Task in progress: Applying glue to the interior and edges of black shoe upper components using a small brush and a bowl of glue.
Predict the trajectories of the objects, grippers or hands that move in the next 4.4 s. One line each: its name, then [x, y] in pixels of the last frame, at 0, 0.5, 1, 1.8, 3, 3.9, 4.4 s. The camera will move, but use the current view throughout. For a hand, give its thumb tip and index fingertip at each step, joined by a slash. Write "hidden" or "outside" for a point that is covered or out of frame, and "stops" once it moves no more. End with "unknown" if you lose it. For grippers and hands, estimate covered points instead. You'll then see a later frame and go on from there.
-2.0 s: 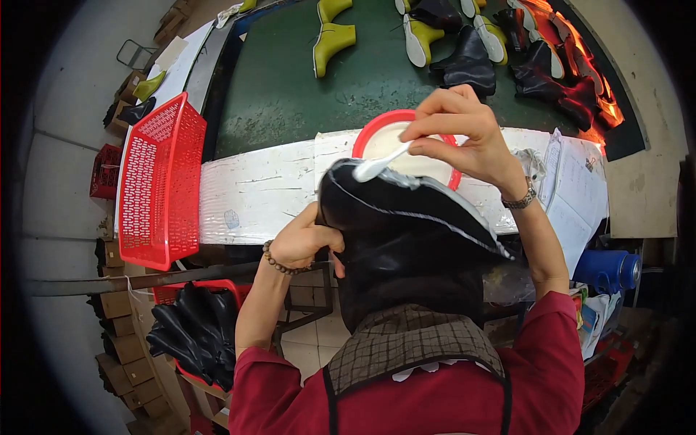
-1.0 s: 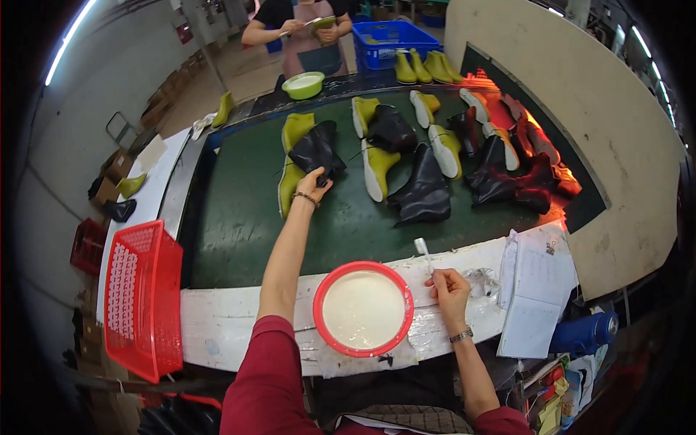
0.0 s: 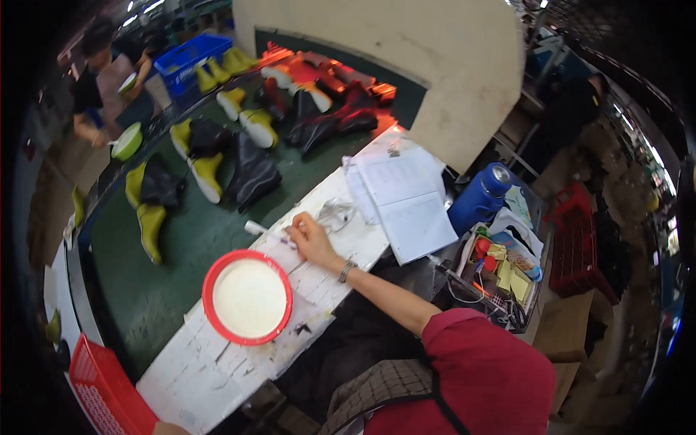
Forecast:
white and purple toothbrush: [272, 234] [271, 231] [279, 224] [293, 208] [284, 216] stops
black leather boot upper: hidden hidden hidden outside outside [180, 391] [181, 383]
right hand: [287, 230]/[294, 230] [285, 230]/[287, 234] [293, 227]/[292, 226] [298, 207]/[297, 211] [290, 216]/[297, 226] stops

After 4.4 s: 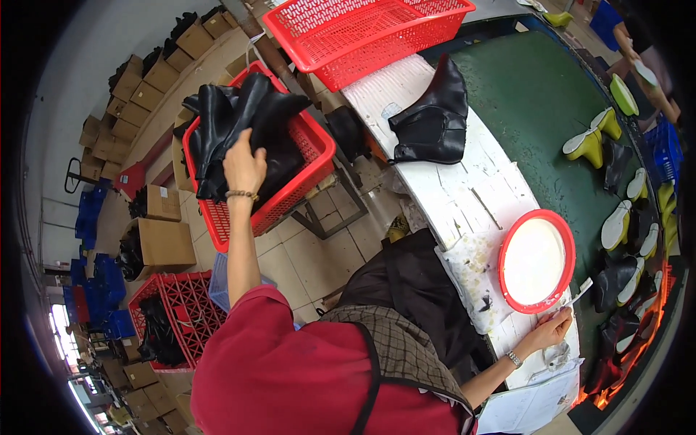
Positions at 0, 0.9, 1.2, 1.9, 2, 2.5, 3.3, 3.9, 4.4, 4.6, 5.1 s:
white and purple toothbrush: [572, 300] [571, 302] [572, 306] [552, 307] [547, 309] [550, 311] [553, 283] [588, 303] [556, 268] [542, 274] [557, 302]
black leather boot upper: [272, 122] [413, 94] stops
black leather boot upper: [239, 114] [240, 145] [251, 131] [433, 336] [429, 335] [446, 271] [521, 230] [550, 232] [560, 212] [563, 215] [543, 225]
left hand: [261, 147]/[248, 129] [284, 100]/[270, 79] [223, 139]/[218, 103] [406, 345]/[450, 325] [402, 352]/[452, 322] [470, 273]/[466, 264] [538, 210]/[533, 204] [489, 300]/[527, 215] [501, 249]/[539, 188] [500, 254]/[532, 191] [494, 240]/[534, 202]
right hand: [570, 309]/[559, 311] [569, 308]/[558, 309] [566, 320]/[556, 319] [552, 318]/[557, 315] [548, 318]/[554, 316] [547, 321]/[555, 316] [545, 293]/[552, 286] [572, 265]/[550, 277] [534, 270]/[541, 268] [517, 271]/[524, 268] [551, 319]/[555, 316]

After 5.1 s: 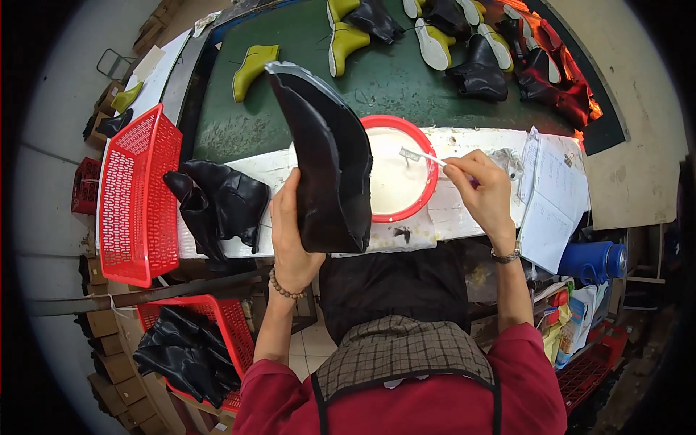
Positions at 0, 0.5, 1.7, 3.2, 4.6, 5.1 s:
white and purple toothbrush: [433, 159] [418, 172] [401, 215] [407, 157] [412, 172] [477, 134]
black leather boot upper: [328, 161] [340, 159] [291, 107] [328, 221] [348, 237] [366, 77]
left hand: [325, 216]/[292, 171] [336, 224]/[299, 177] [322, 161]/[269, 146] [275, 272]/[294, 222] [286, 275]/[313, 231] [340, 120]/[340, 99]
right hand: [448, 172]/[448, 165] [434, 175]/[432, 161] [424, 221]/[422, 204] [426, 156]/[419, 146] [422, 175]/[420, 162] [474, 143]/[471, 141]

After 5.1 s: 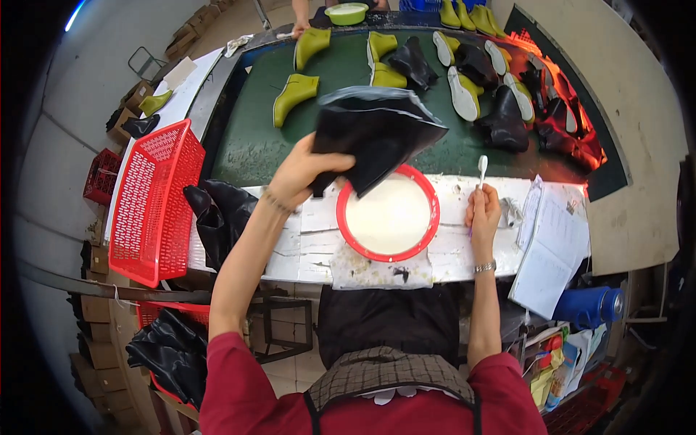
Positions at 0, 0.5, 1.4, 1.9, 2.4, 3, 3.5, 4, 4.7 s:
white and purple toothbrush: [481, 183] [478, 179] [437, 223] [393, 211] [380, 242] [435, 220] [440, 218] [418, 204] [392, 254]
black leather boot upper: [235, 209] [235, 209] [261, 233] [310, 280] [283, 233] [290, 221] [288, 212] [348, 216] [340, 190]
black leather boot upper: [375, 133] [428, 121] [434, 122] stops
left hand: [351, 165]/[354, 145] [407, 138]/[401, 108] [261, 207]/[252, 193] [317, 252]/[321, 234] [279, 200]/[273, 190] [308, 269]/[274, 201] [281, 256]/[276, 217] [334, 261]/[317, 223] [331, 211]/[321, 181]
right hand: [477, 192]/[474, 189] [475, 190]/[472, 193] [448, 233]/[449, 228] [413, 214]/[408, 202] [396, 244]/[394, 233] [446, 222]/[450, 217] [447, 227]/[450, 220] [428, 215]/[428, 207] [404, 259]/[403, 248]

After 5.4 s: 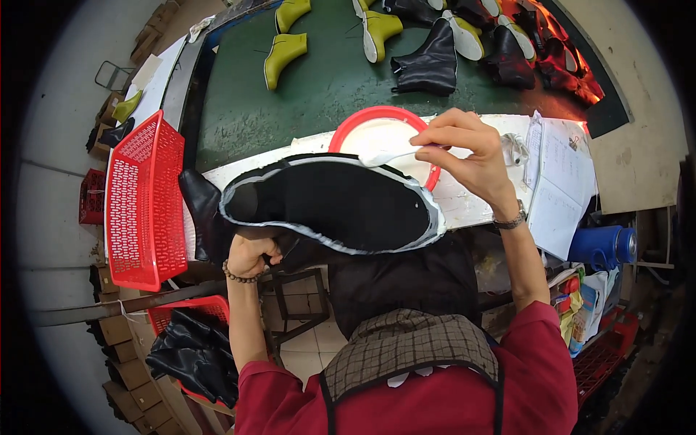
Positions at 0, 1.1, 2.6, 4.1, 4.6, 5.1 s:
white and purple toothbrush: [400, 153] [383, 154] [467, 147] [472, 110] [465, 112] [460, 130]
black leather boot upper: [332, 212] [391, 231] [336, 32] [326, 21] stops
black leather boot upper: hidden hidden hidden [158, 352] [255, 197] [253, 186]
left hand: [270, 244]/[268, 249] [325, 260]/[345, 233] [321, 52]/[313, 42] [163, 358]/[151, 363] [247, 188]/[229, 178] [201, 211]/[184, 213]
right hand: [427, 155]/[425, 142] [397, 153]/[391, 141] [462, 141]/[459, 141] [464, 129]/[460, 134] [459, 130]/[456, 138] [459, 136]/[456, 140]

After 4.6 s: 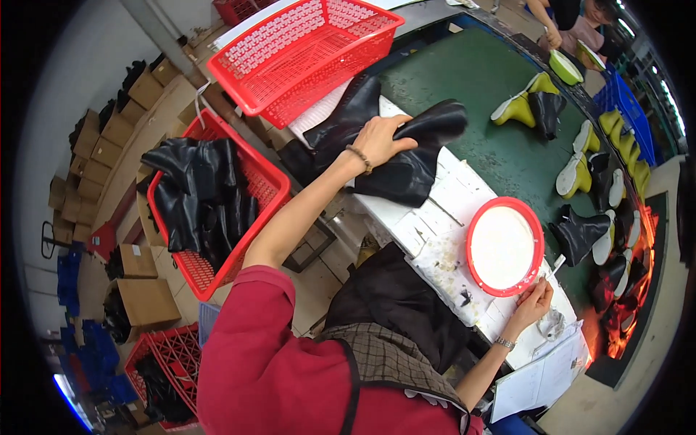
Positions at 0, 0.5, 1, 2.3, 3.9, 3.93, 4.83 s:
white and purple toothbrush: [550, 273] [533, 278] [513, 244] [509, 278] [460, 305] [460, 305] [519, 288]
black leather boot upper: [343, 120] [348, 120] [424, 232] [426, 229] [376, 216] [371, 214] [406, 230]
left hand: [414, 145]/[409, 122] [349, 107]/[333, 91] [435, 222]/[448, 248] [429, 216]/[426, 213] [378, 205]/[359, 188] [377, 204]/[362, 188] [399, 199]/[408, 211]
right hand: [545, 281]/[537, 283] [541, 285]/[536, 284] [508, 272]/[545, 243] [539, 298]/[539, 294] [633, 277]/[637, 280] [630, 280]/[635, 282] [529, 305]/[539, 299]

